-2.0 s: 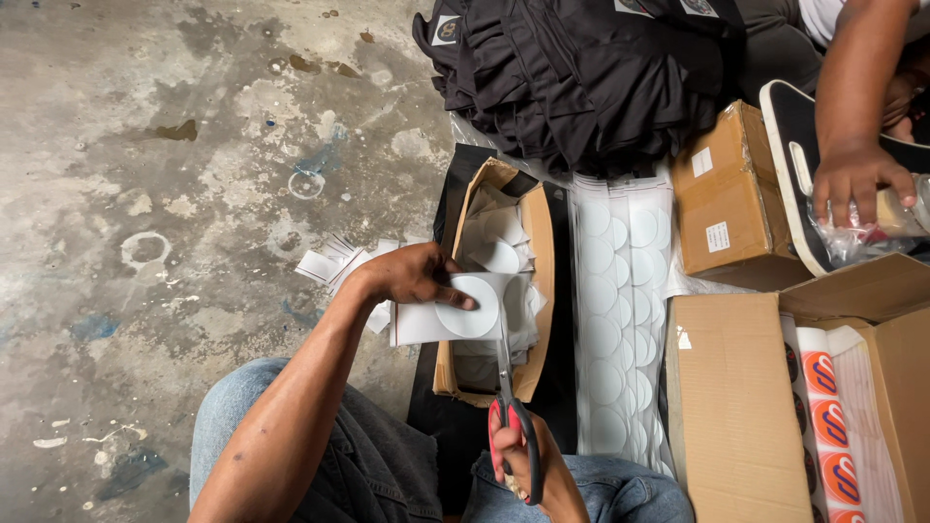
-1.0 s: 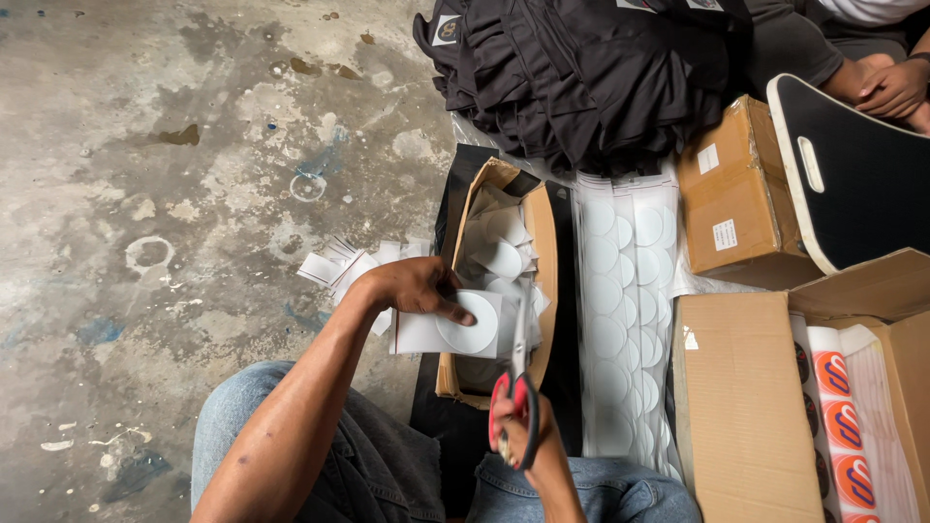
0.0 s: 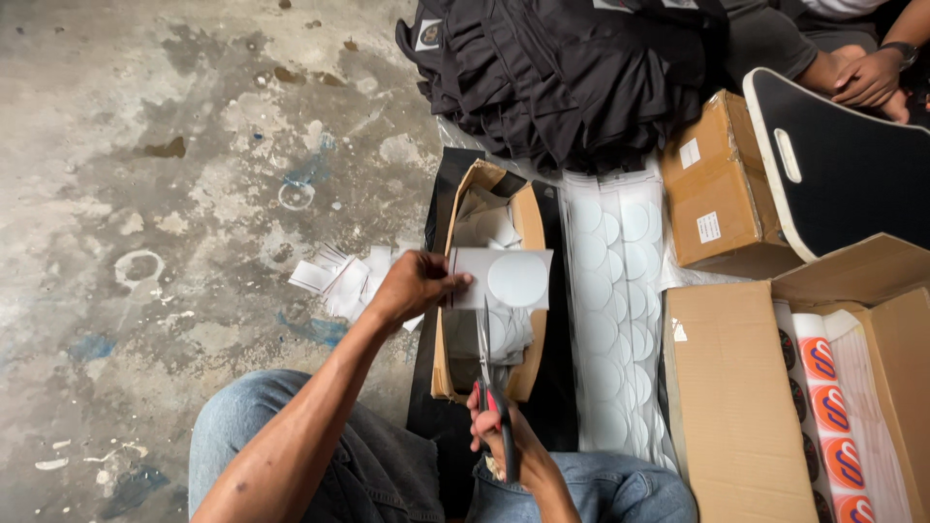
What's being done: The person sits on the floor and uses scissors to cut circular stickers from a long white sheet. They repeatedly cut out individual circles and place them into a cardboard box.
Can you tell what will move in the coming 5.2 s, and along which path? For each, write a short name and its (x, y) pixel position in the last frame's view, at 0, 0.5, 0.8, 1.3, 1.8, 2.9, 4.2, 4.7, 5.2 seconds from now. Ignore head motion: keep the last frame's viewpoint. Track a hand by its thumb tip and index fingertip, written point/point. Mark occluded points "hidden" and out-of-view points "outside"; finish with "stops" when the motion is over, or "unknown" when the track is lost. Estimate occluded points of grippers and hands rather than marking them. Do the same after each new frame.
red and black scissors: (488, 385) (484, 374) (490, 363) (489, 359) (604, 377) (554, 400) stops
short backing piece with one round sticker: (501, 279) (500, 279) (509, 296) (505, 322) (505, 322) (505, 322) (505, 322) (505, 322) hidden
long white strip of round stickers: hidden hidden hidden hidden hidden (615, 317) (505, 382) (685, 469) (719, 504)
long white strip of round stickers: hidden hidden hidden hidden hidden hidden hidden (511, 299) (636, 273)
long white strip of round stickers: hidden hidden hidden hidden hidden hidden (565, 419) (706, 485) (766, 521)
left hand: (473, 278)/(453, 292) (473, 278)/(449, 294) (483, 293)/(457, 305) (487, 302)/(458, 310) (368, 284)/(346, 267) (421, 261)/(380, 207) unknown
right hand: (478, 428)/(467, 409) (452, 392)/(477, 415) (469, 387)/(477, 413) (464, 366)/(468, 391) (583, 381)/(594, 409) (663, 339)/(671, 336) (752, 337)/(750, 312) outside outside

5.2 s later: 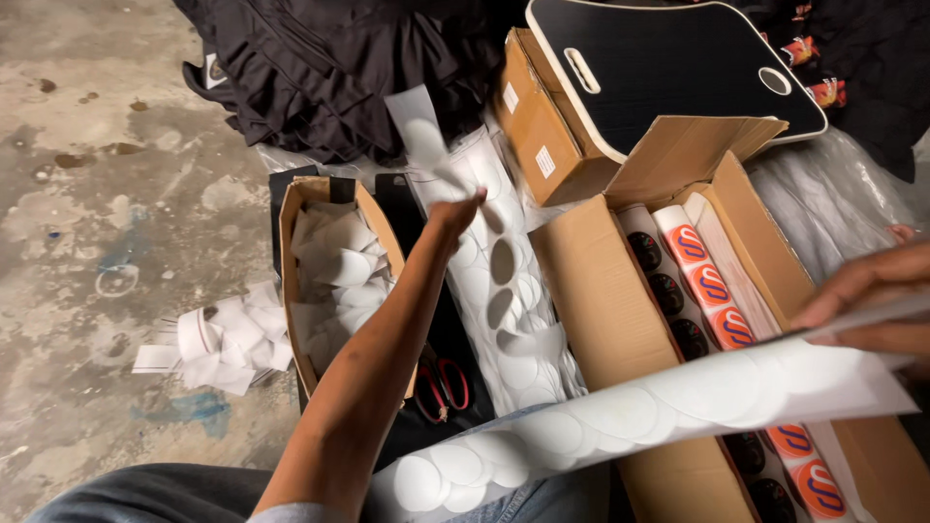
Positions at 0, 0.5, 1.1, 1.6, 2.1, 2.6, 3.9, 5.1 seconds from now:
long white strip of round stickers: (639, 414) (489, 308) (428, 329) (436, 335) (438, 341) (477, 283) (560, 223) (492, 276)
long white strip of round stickers: (487, 232) (451, 205) hidden hidden hidden hidden hidden hidden
long white strip of round stickers: (639, 421) (485, 314) (403, 328) (354, 309) (358, 314) (278, 248) (317, 336) (317, 336)
left hand: (489, 180)/(461, 190) (507, 278)/(495, 293) (352, 297)/(387, 319) (350, 310)/(361, 308) (350, 305)/(370, 311) (237, 234)/(162, 180) (550, 317)/(519, 340) outside
right hand: (826, 340)/(811, 327) (552, 207)/(557, 148) (426, 278)/(442, 248) (425, 244)/(441, 241) (431, 241)/(449, 245) (500, 207)/(523, 189) outside (539, 83)/(544, 83)

